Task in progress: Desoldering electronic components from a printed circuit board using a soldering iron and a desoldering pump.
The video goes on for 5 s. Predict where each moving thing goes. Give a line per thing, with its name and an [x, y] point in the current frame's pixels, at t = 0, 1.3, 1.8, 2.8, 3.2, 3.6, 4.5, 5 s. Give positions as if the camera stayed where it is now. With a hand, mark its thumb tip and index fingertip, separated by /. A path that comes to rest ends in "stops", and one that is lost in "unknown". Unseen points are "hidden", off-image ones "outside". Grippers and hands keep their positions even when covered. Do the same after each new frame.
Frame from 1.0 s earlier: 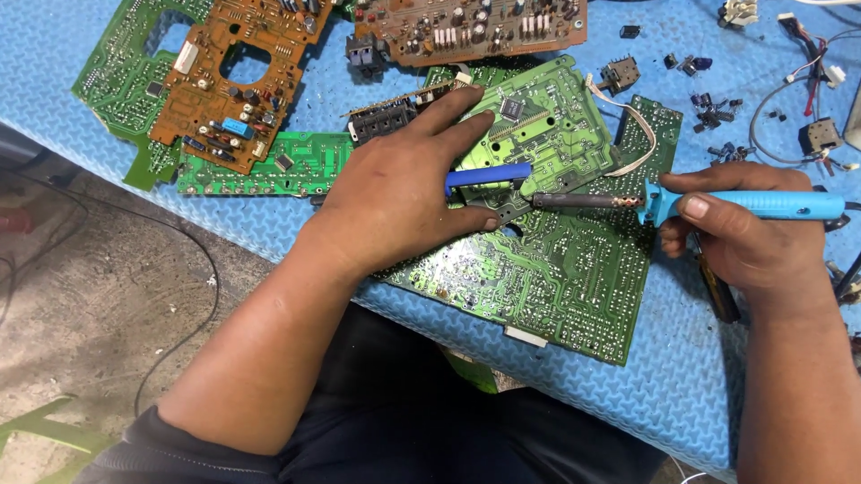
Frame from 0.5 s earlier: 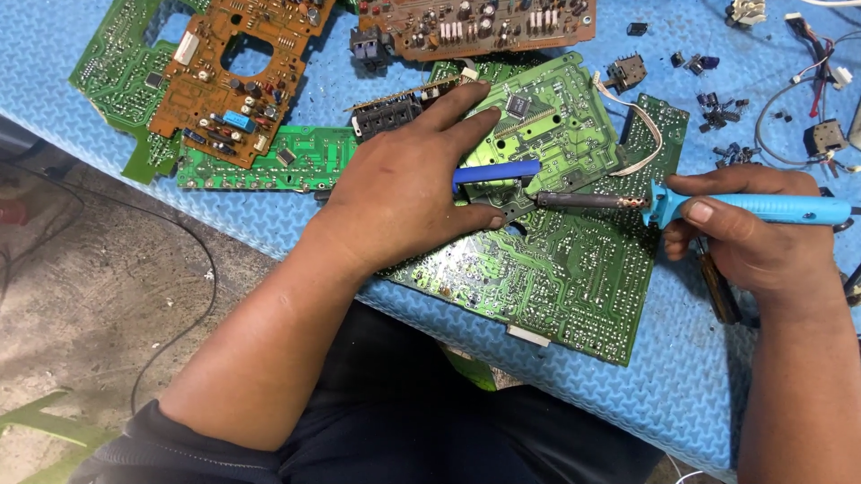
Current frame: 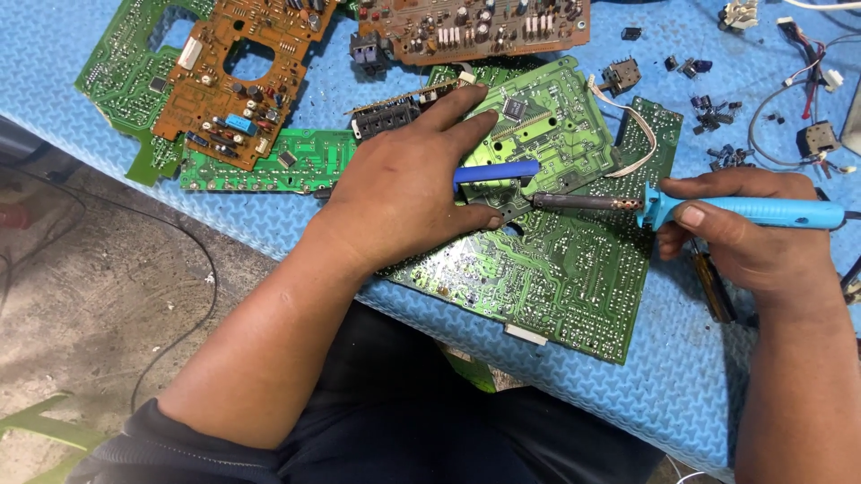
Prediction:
blue and grey desoldering pump: [460, 175] [392, 76] [472, 115] [461, 104] [424, 111] [423, 112] [421, 112] [406, 95]
left hand: [493, 226]/[491, 115] [387, 18]/[393, 30] [513, 108]/[509, 69] [498, 91]/[499, 47] [418, 74]/[419, 41] [422, 77]/[419, 49] [422, 77]/[422, 47] [327, 17]/[428, 103]
right hand: [680, 213]/[670, 188] [678, 214]/[667, 189] [676, 215]/[666, 188] [692, 204]/[678, 180] [704, 195]/[685, 175] [692, 204]/[677, 182] [686, 220]/[672, 190] [681, 219]/[669, 192]

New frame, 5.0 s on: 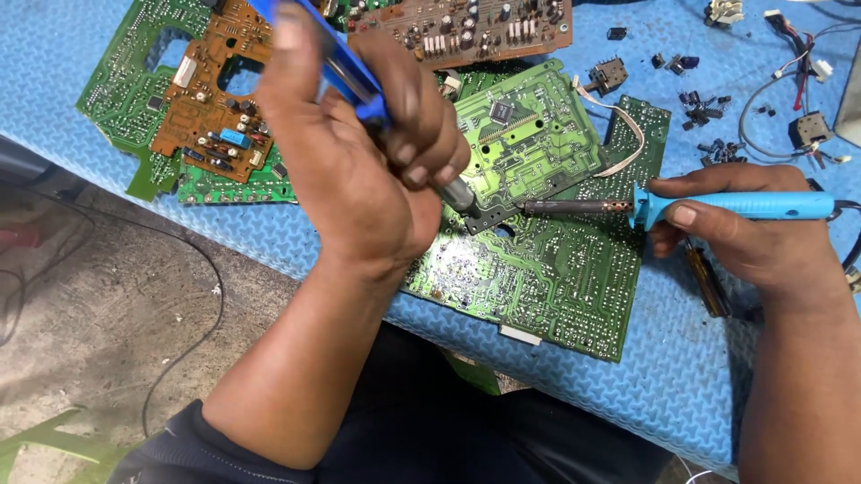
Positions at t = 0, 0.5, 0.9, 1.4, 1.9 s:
light blue soldering iron: [677, 207] [675, 208] [675, 207] [682, 208] [692, 198]
blue and grey desoldering pump: [374, 108] [452, 133] [467, 145] [442, 129] [399, 115]
left hand: [292, 40]/[398, 114] [488, 120]/[473, 70] [509, 140]/[501, 91] [479, 114]/[463, 58] [421, 87]/[411, 44]
right hand: [671, 214]/[658, 188] [669, 215]/[654, 188] [668, 214]/[655, 186] [686, 209]/[667, 183] [695, 196]/[680, 179]

